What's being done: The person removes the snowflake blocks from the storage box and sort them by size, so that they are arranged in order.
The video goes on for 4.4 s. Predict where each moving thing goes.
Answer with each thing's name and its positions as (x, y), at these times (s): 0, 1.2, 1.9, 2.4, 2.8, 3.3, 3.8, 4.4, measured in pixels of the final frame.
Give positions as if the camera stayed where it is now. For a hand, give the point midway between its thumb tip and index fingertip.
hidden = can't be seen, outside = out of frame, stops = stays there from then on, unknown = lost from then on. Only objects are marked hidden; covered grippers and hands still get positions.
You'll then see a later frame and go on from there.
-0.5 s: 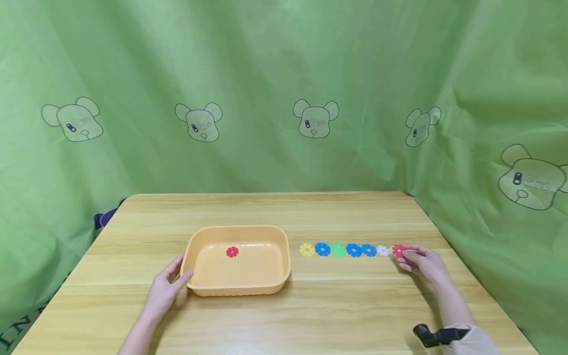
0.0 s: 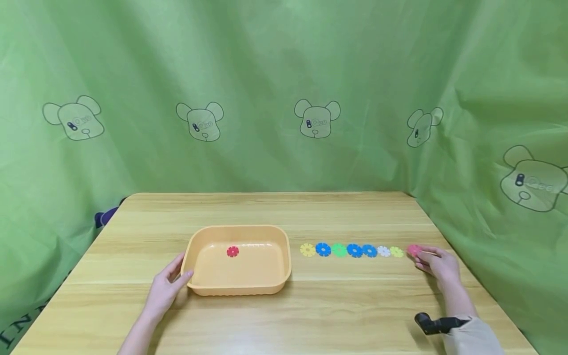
right hand: (427, 248) (428, 250) (409, 234) (366, 217) (329, 216) (278, 222) (247, 232) (245, 245)

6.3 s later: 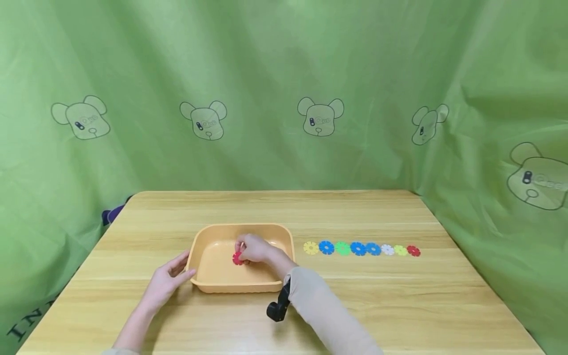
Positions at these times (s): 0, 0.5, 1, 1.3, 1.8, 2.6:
red snowflake block: (239, 258) (250, 248) (284, 234) (317, 236) (360, 249) hidden
right hand: (253, 254) (264, 245) (298, 232) (329, 234) (373, 246) unknown

